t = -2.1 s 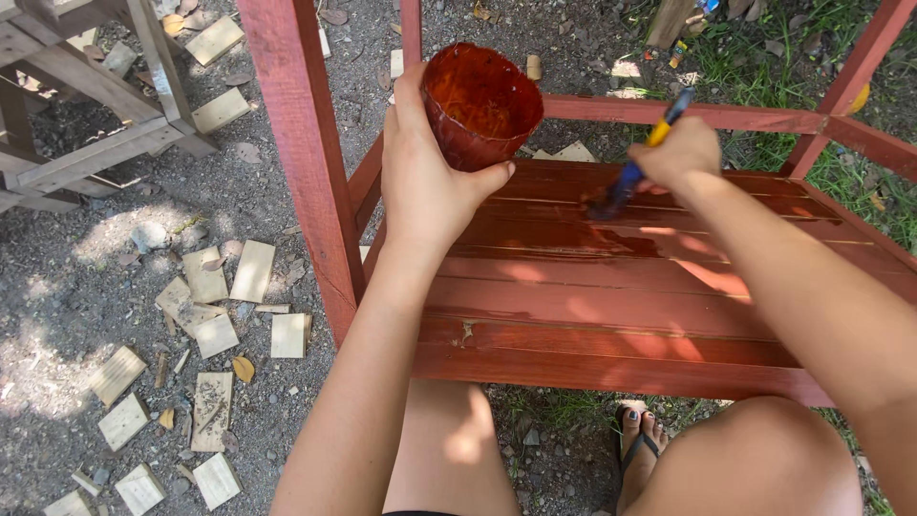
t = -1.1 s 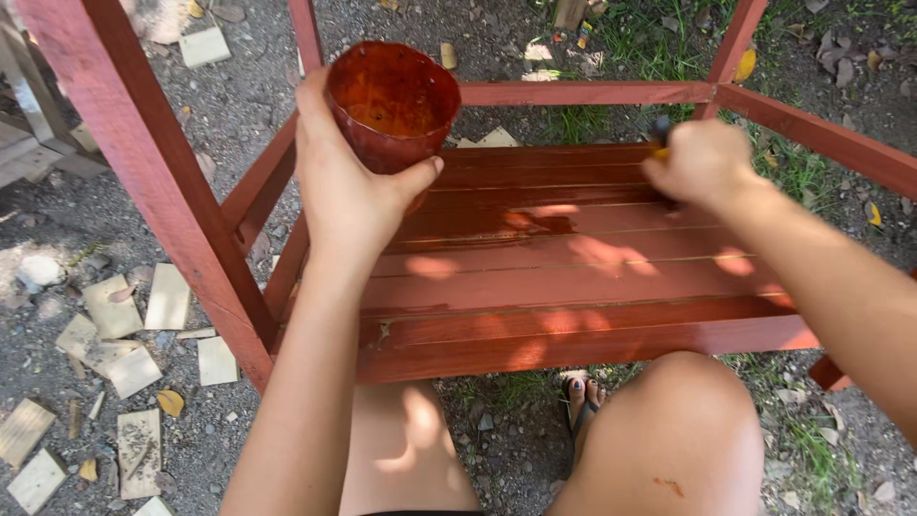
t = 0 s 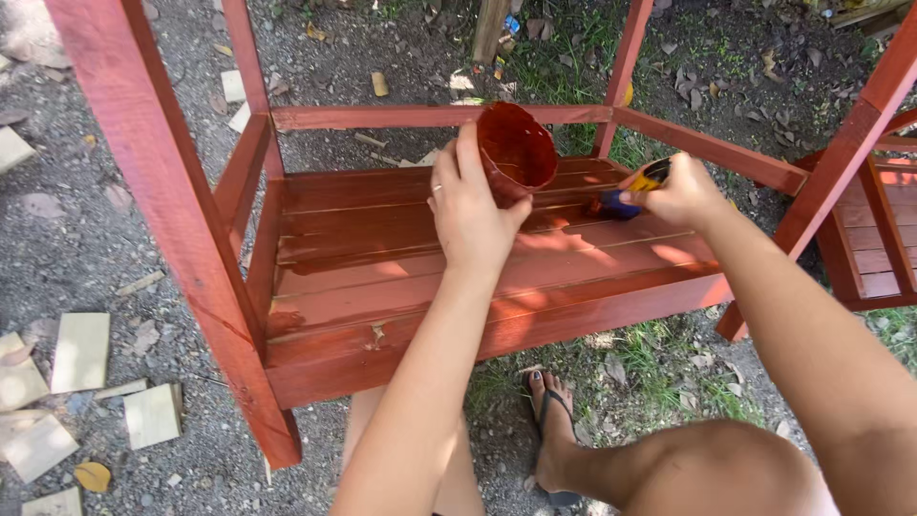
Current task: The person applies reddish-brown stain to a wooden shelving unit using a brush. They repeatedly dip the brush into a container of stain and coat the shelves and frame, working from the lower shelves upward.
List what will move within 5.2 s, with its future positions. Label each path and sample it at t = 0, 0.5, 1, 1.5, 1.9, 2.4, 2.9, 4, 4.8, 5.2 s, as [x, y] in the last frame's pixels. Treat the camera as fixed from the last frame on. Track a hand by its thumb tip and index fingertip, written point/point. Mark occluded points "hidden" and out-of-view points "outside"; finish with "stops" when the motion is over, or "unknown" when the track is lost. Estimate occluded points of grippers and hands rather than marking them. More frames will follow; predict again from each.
red-stained plastic cup: [514, 153] [521, 163] [517, 169] [521, 168] [522, 164] [523, 156] [519, 157] [507, 152] [389, 157] [391, 146]
blue and yellow paintbrush: [630, 191] [671, 182] [665, 172] [640, 182] [641, 165] [640, 165] [612, 164] [575, 168] [470, 171] [650, 172]
left hand: [525, 206]/[470, 122] [528, 216]/[478, 129] [524, 220]/[478, 131] [528, 221]/[480, 132] [526, 216]/[480, 127] [527, 216]/[482, 124] [522, 215]/[475, 123] [516, 208]/[462, 122] [429, 202]/[335, 126] [433, 190]/[338, 106]
right hand: [617, 203]/[618, 191] [665, 192]/[699, 185] [664, 175]/[682, 168] [639, 182]/[644, 170] [632, 170]/[648, 161] [623, 168]/[641, 155] [597, 170]/[596, 160] [567, 177]/[583, 172] [462, 176]/[461, 170] [629, 180]/[647, 183]

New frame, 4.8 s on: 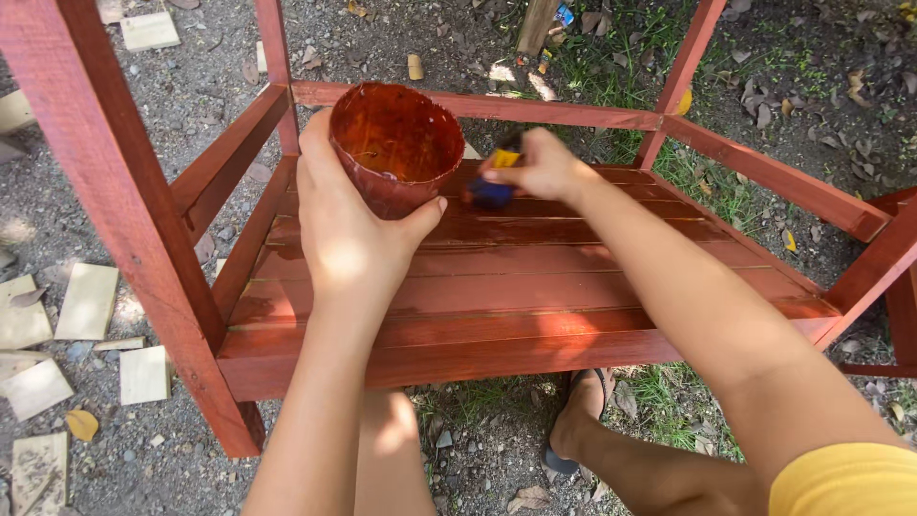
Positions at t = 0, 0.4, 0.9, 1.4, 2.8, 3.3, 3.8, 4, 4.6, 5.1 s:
red-stained plastic cup: [397, 151] [398, 138] [377, 142] [438, 147] [521, 137] [338, 91] [294, 104] [296, 113] [292, 80] [294, 86]
blue and yellow paintbrush: [497, 172] [701, 195] [469, 174] [726, 189] [739, 184] [484, 175] [519, 176] [621, 188] [426, 188] [414, 188]
left hand: [438, 204]/[337, 109] [442, 192]/[339, 87] [428, 195]/[320, 92] [475, 210]/[383, 97] [546, 202]/[469, 81] [396, 158]/[252, 34] [361, 163]/[196, 36] [366, 170]/[206, 41] [365, 153]/outside [360, 156]/[168, 1]
right hand: [487, 177]/[488, 170] [676, 202]/[696, 207] [466, 164]/[470, 176] [716, 184]/[757, 182] [730, 173]/[747, 176] [467, 173]/[503, 187] [513, 167]/[521, 168] [623, 171]/[621, 181] [420, 173]/[425, 183] [309, 163]/[313, 166]

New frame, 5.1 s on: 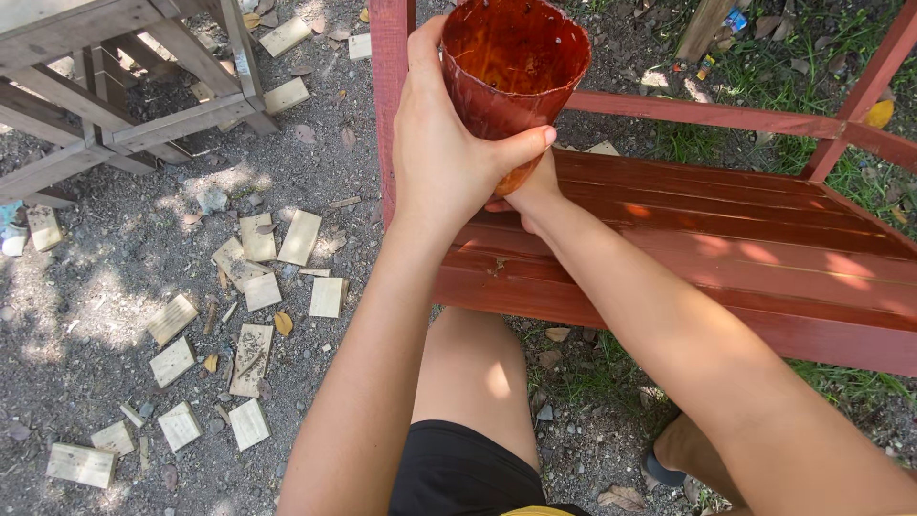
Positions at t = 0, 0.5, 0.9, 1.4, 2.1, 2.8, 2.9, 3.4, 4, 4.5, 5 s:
red-stained plastic cup: [513, 75] [511, 80] [518, 74] [515, 78] [509, 79] [556, 109] [548, 105] [562, 120] [653, 159] [727, 212] [716, 189]
blue and yellow paintbrush: [568, 177] [556, 176] [547, 174] [650, 187] [502, 203] [738, 212] [618, 201] [810, 231] outside [881, 185] outside
left hand: [546, 133]/[450, 15] [544, 133]/[454, 11] [551, 132]/[460, 8] [553, 131]/[450, 4] [551, 132]/outside [591, 164]/[505, 49] [580, 162]/[493, 46] [597, 173]/[518, 71] [660, 227]/[625, 103] [711, 277]/[713, 149] [715, 249]/[698, 134]
right hand: [486, 148]/[487, 151] [493, 141]/[495, 149] [537, 154]/[538, 167] [643, 167]/[641, 181] [507, 162]/[514, 165] [741, 193]/[743, 208] [624, 183]/[627, 201] [802, 214]/[798, 225] outside [865, 179]/[870, 185] outside

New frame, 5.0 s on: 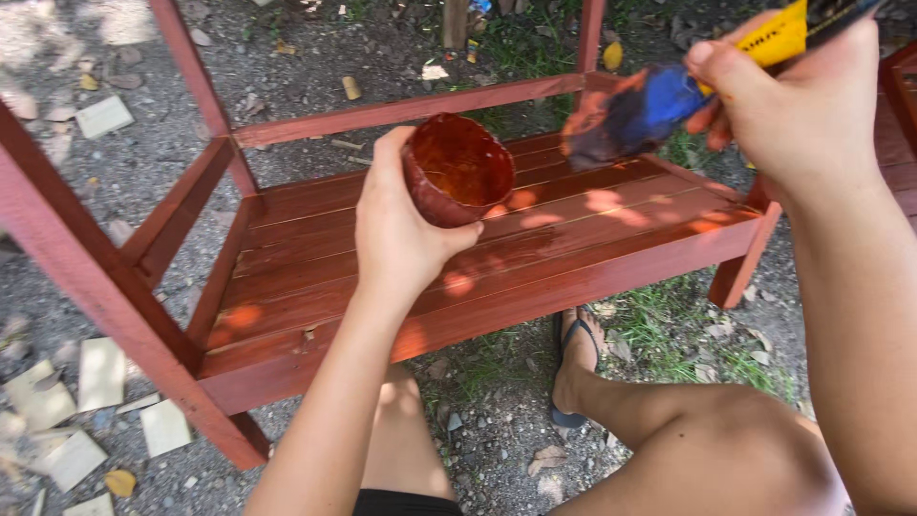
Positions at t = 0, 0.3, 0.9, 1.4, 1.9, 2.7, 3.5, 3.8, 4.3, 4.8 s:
red-stained plastic cup: [457, 171] [481, 166] [512, 163] [526, 165] [525, 139] [516, 127] [505, 123] [487, 131] [456, 138] [448, 135]
blue and yellow paintbrush: [702, 83] [672, 182] [714, 176] [764, 150] [743, 149] [690, 153] [655, 147] [682, 142] [683, 144] [667, 133]
left hand: [481, 221]/[418, 128] [503, 223]/[441, 122] [532, 225]/[470, 116] [545, 226]/[492, 120] [548, 205]/[492, 90] [548, 201]/[479, 82] [534, 198]/[465, 76] [513, 202]/[442, 91] [492, 203]/[405, 96] [490, 198]/[392, 94]
right hand: [700, 64]/[701, 73] [673, 169]/[670, 180] [718, 162]/[726, 174] [746, 145]/[781, 148] [729, 154]/[756, 147] [684, 169]/[693, 156] [646, 164]/[658, 152] [663, 151]/[684, 142] [670, 150]/[705, 134] [651, 128]/[672, 121]

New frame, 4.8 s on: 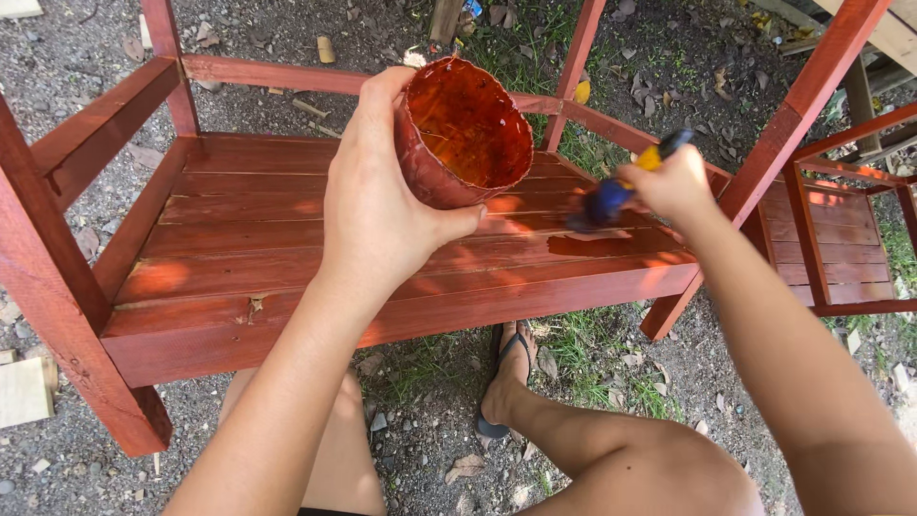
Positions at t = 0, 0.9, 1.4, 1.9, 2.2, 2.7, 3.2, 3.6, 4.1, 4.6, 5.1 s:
red-stained plastic cup: [461, 133] [475, 140] [490, 140] [482, 145] [476, 147] [425, 125] [438, 130] [371, 106] [352, 111] [363, 101] [353, 125]
blue and yellow paintbrush: [629, 181] [638, 195] [660, 207] [591, 211] [698, 218] [527, 231] [677, 230] [448, 213] [668, 208] [444, 177] [480, 173]
left hand: [485, 205]/[419, 77] [497, 213]/[437, 82] [507, 215]/[448, 80] [503, 216]/[439, 88] [499, 220]/[432, 88] [450, 199]/[370, 76] [463, 201]/[387, 78] [408, 177]/[306, 47] [389, 182]/[284, 58] [400, 176]/[295, 43] [391, 192]/[293, 82]
right hand: [617, 173]/[634, 172] [627, 202]/[630, 197] [654, 209]/[651, 202] [600, 226]/[589, 213] [689, 227]/[679, 216] [517, 250]/[505, 232] [678, 240]/[664, 226] [447, 226]/[435, 213] [660, 212]/[656, 201] [440, 160]/[447, 169] [473, 160]/[480, 162]

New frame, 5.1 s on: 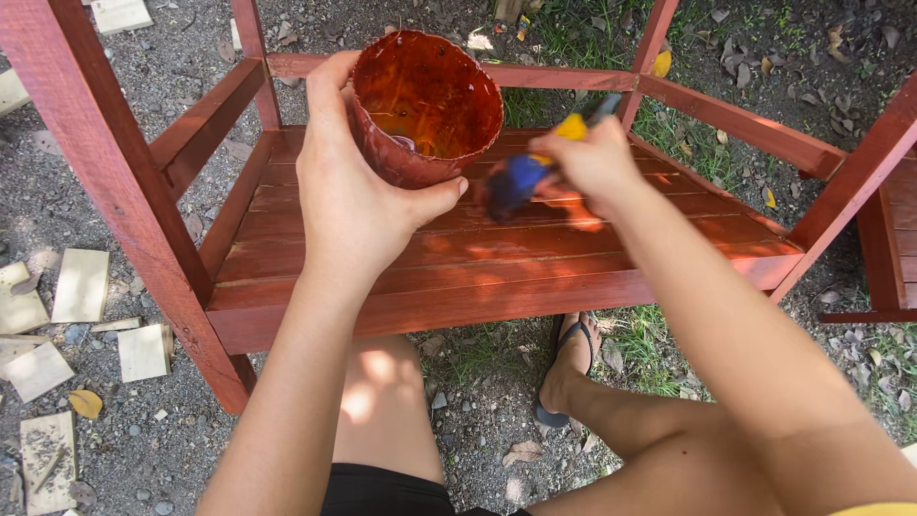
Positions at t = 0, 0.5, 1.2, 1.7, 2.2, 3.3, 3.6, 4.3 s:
red-stained plastic cup: [423, 110] [364, 138] [395, 136] [372, 146] [340, 131] [337, 96] [285, 96] [371, 115]
blue and yellow paintbrush: [549, 155] [606, 158] [537, 170] [492, 160] [477, 154] [637, 176] [371, 207] [632, 207]
left hand: [459, 177]/[366, 69] [415, 188]/[299, 103] [441, 190]/[330, 98] [421, 194]/[316, 103] [392, 184]/[281, 98] [396, 161]/[260, 60] [355, 160]/[178, 37] [429, 173]/[324, 75]
right hand: [542, 142]/[549, 144] [603, 149]/[613, 150] [542, 157]/[544, 159] [491, 156]/[494, 160] [466, 154]/[467, 153] [631, 166]/[642, 162] [372, 188]/[374, 190] [620, 198]/[626, 199]

